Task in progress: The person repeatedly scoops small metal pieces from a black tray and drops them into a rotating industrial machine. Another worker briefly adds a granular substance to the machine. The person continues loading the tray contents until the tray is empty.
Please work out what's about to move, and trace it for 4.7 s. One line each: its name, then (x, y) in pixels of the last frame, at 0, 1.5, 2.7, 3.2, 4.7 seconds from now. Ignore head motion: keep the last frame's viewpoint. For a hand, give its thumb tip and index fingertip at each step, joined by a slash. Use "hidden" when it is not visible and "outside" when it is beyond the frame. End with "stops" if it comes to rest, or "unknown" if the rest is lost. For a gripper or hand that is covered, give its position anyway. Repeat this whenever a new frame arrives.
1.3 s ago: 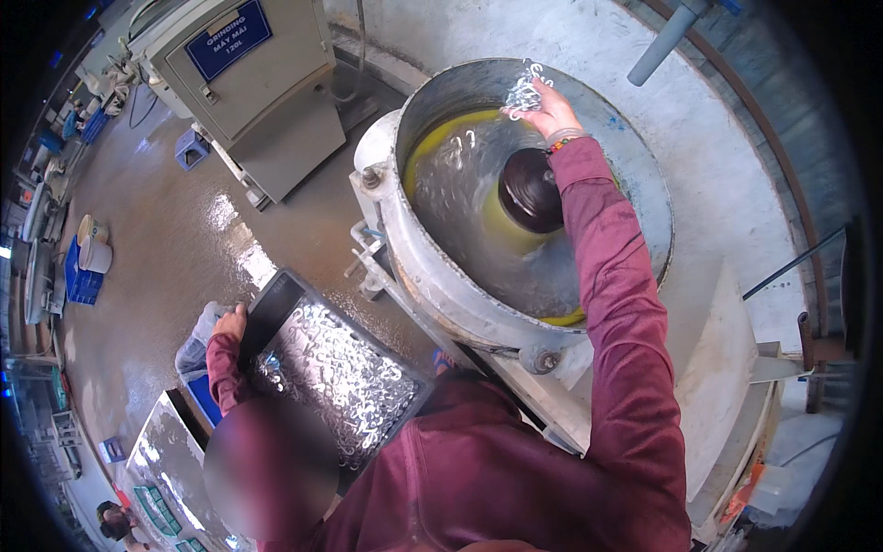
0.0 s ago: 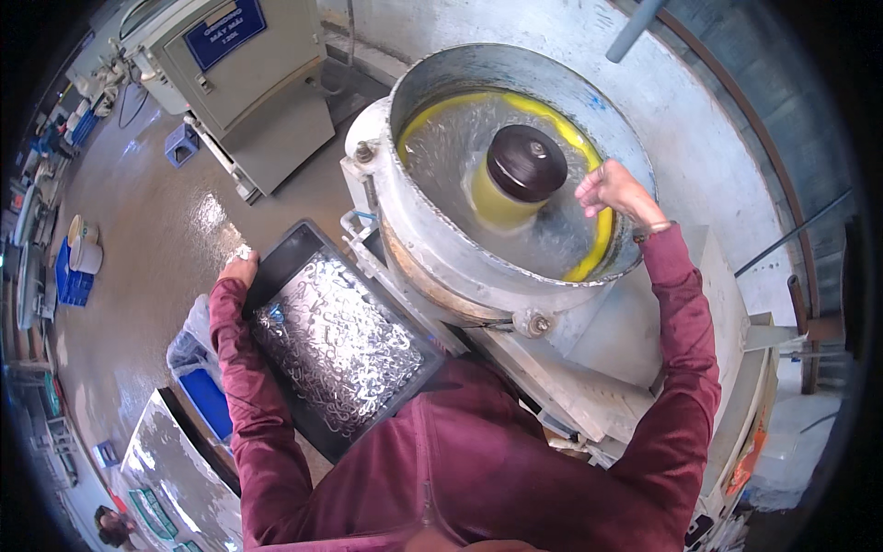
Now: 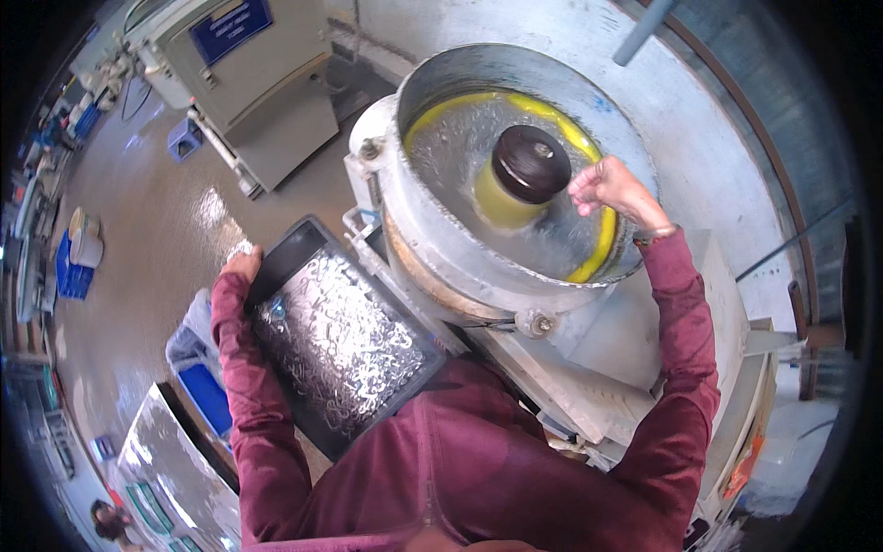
black plastic tray: (342, 339) (344, 335) (328, 348) (317, 371) (341, 341)
handful of metal hooks: hidden (329, 347) (473, 95) (572, 113) hidden
left hand: (258, 256)/(255, 255) (267, 253)/(267, 250) (239, 277)/(237, 280) (226, 302)/(224, 303) (261, 278)/(260, 278)
right hand: (578, 197)/(573, 195) (327, 350)/(340, 348) (477, 83)/(476, 83) (578, 107)/(578, 107) (355, 423)/(340, 409)

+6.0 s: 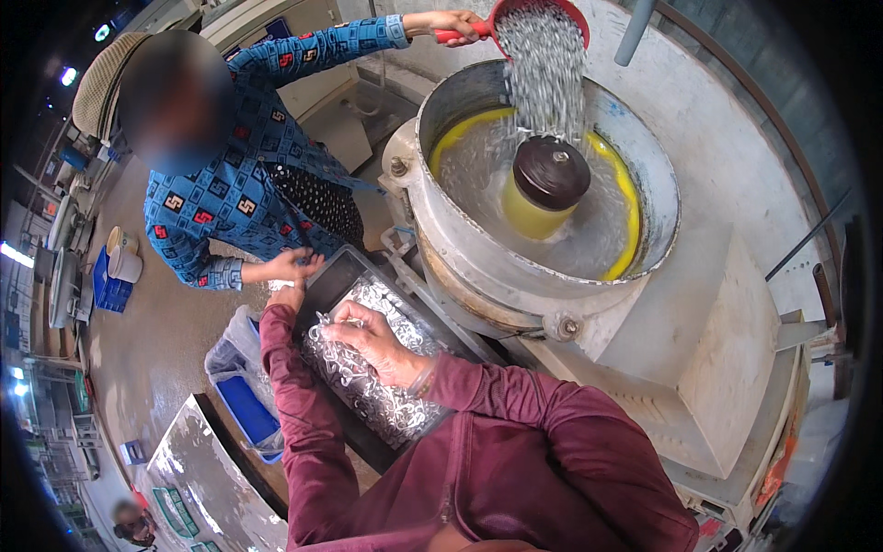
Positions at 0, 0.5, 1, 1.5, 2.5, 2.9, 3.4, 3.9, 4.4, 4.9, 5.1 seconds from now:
black plastic tray: (378, 359) (374, 352) (388, 337) (380, 351) (368, 353) (379, 345) (374, 348) (362, 354) (363, 340) (375, 345) (376, 340)
handful of metal hooks: (335, 345) (321, 323) (437, 68) (485, 107) hidden hidden hidden hidden hidden hidden hidden
handful of metal hooks: hidden hidden hidden hidden hidden hidden hidden (333, 346) (318, 318) (298, 177) (404, 79)
left hand: (303, 280)/(299, 280) (298, 277)/(297, 277) (308, 257)/(305, 258) (292, 277)/(284, 279) (282, 282)/(281, 275) (290, 267)/(287, 270) (301, 260)/(297, 270) (287, 271)/(284, 278) (286, 255)/(285, 259) (298, 250)/(297, 248) (296, 257)/(294, 257)
right hand: (327, 330)/(337, 330) (309, 304)/(320, 307) outside/(415, 18) (490, 72)/(492, 76) (631, 167)/(629, 167) (565, 189)/(548, 170) (381, 395)/(355, 345) (326, 361)/(330, 335) (311, 333)/(321, 311) (253, 121)/(238, 138) outside

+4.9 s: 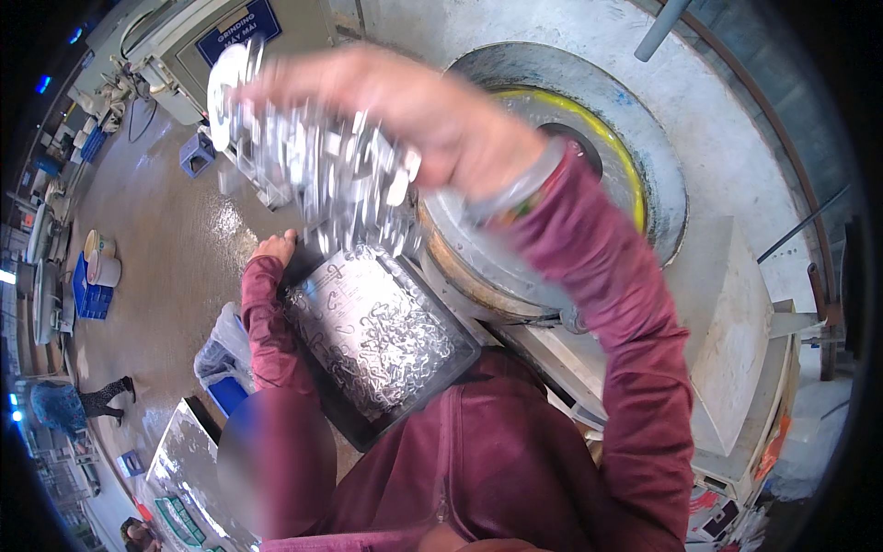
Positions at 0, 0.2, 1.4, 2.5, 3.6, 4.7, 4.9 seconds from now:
handful of metal hooks: (320, 159) (448, 48) (549, 30) hidden hidden hidden hidden
handful of metal hooks: hidden hidden hidden hidden hidden (347, 321) (339, 267)
left hand: (288, 239)/(287, 237) (286, 247)/(283, 247) (265, 277)/(263, 279) (268, 265)/(266, 266) (281, 251)/(277, 250) (292, 248)/(285, 256) (291, 250)/(289, 256)

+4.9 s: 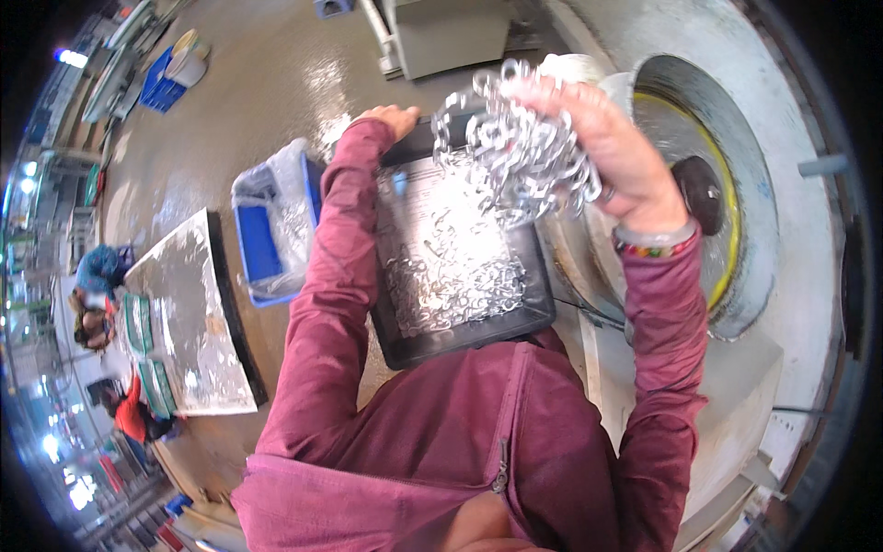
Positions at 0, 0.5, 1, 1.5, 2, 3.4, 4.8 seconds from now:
black plastic tray: (455, 240) (442, 240) (415, 249) (411, 245) (454, 233) (442, 234) (409, 253)
handful of metal hooks: (519, 146) (731, 104) (719, 110) (736, 231) hidden hidden hidden
handful of metal hooks: hidden hidden hidden hidden hidden (475, 219) (757, 166)
left hand: (411, 114)/(402, 120) (394, 120)/(388, 119) (351, 139)/(347, 141) (357, 129)/(353, 130) (415, 115)/(410, 107) (407, 105)/(390, 109) (353, 139)/(350, 141)
right hand: (529, 90)/(499, 109) (747, 75)/(728, 75) (726, 106)/(723, 105) (747, 238)/(747, 222) (753, 132)/(728, 132) (471, 230)/(456, 205) (770, 156)/(766, 156)

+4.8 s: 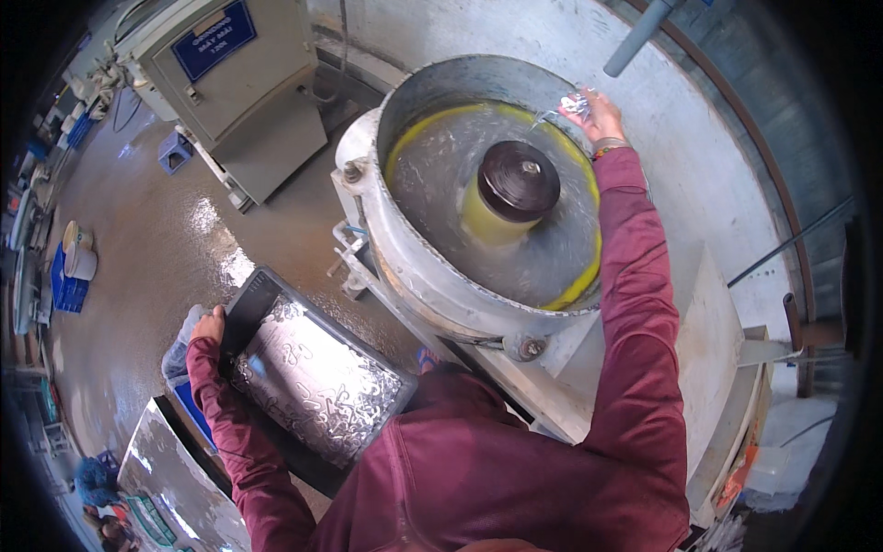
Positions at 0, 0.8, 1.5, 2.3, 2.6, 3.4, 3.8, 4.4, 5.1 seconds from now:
black plastic tray: (312, 381) (330, 356) (316, 363) (329, 359) (323, 356) (329, 345) (323, 352) (310, 367) (321, 348)
handful of metal hooks: (574, 106) (566, 259) hidden hidden hidden hidden hidden hidden hidden
handful of metal hooks: hidden hidden hidden hidden (337, 398) (347, 159) (450, 161) (578, 129) hidden
left hand: (219, 312)/(218, 313) (241, 285)/(235, 280) (244, 259)/(242, 262) (249, 269)/(247, 275) (245, 275)/(244, 271) (249, 249)/(248, 249) (244, 261)/(240, 267) (220, 287)/(218, 291) (233, 265)/(234, 251)
right hand: (583, 87)/(579, 88) (594, 276)/(581, 247) (260, 338)/(258, 322) (353, 422)/(336, 420) (346, 402)/(332, 391) (346, 169)/(327, 131) (446, 135)/(440, 129) (581, 128)/(590, 110) (577, 231)/(589, 195)

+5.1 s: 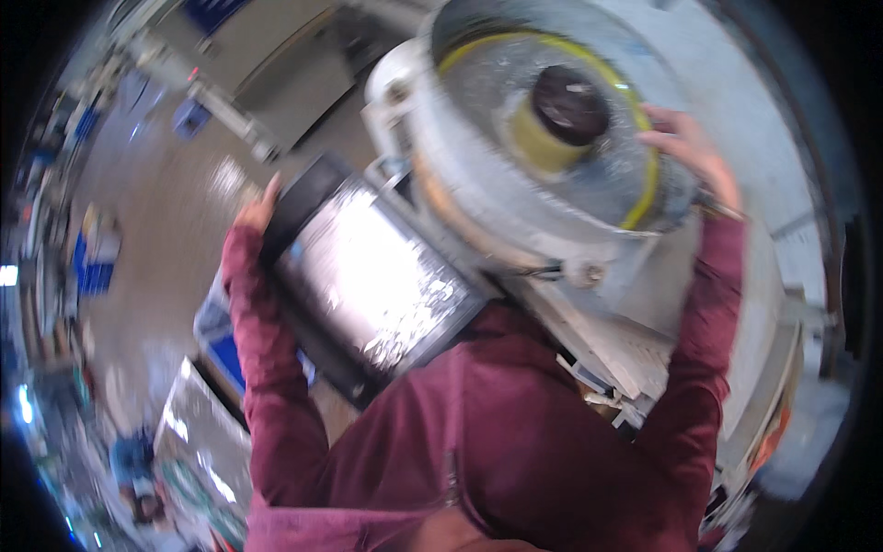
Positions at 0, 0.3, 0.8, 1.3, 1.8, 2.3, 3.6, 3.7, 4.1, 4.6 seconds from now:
black plastic tray: (370, 276) (368, 283) (312, 260) outside outside outside outside outside outside outside
handful of metal hooks: hidden hidden hidden hidden outside (529, 5) hidden hidden hidden hidden
handful of metal hooks: hidden hidden hidden hidden hidden hidden hidden hidden (467, 17) (487, 38)
left hand: (275, 194)/(275, 182) (292, 229)/(272, 232) (199, 192)/(150, 170) unknown
right hand: (641, 143)/(647, 113) (519, 310)/(508, 268) (423, 267)/(403, 234) outside (515, 19)/outside outside (653, 112)/(642, 97) (640, 57)/(623, 39) (454, 9)/outside (492, 55)/(484, 36)

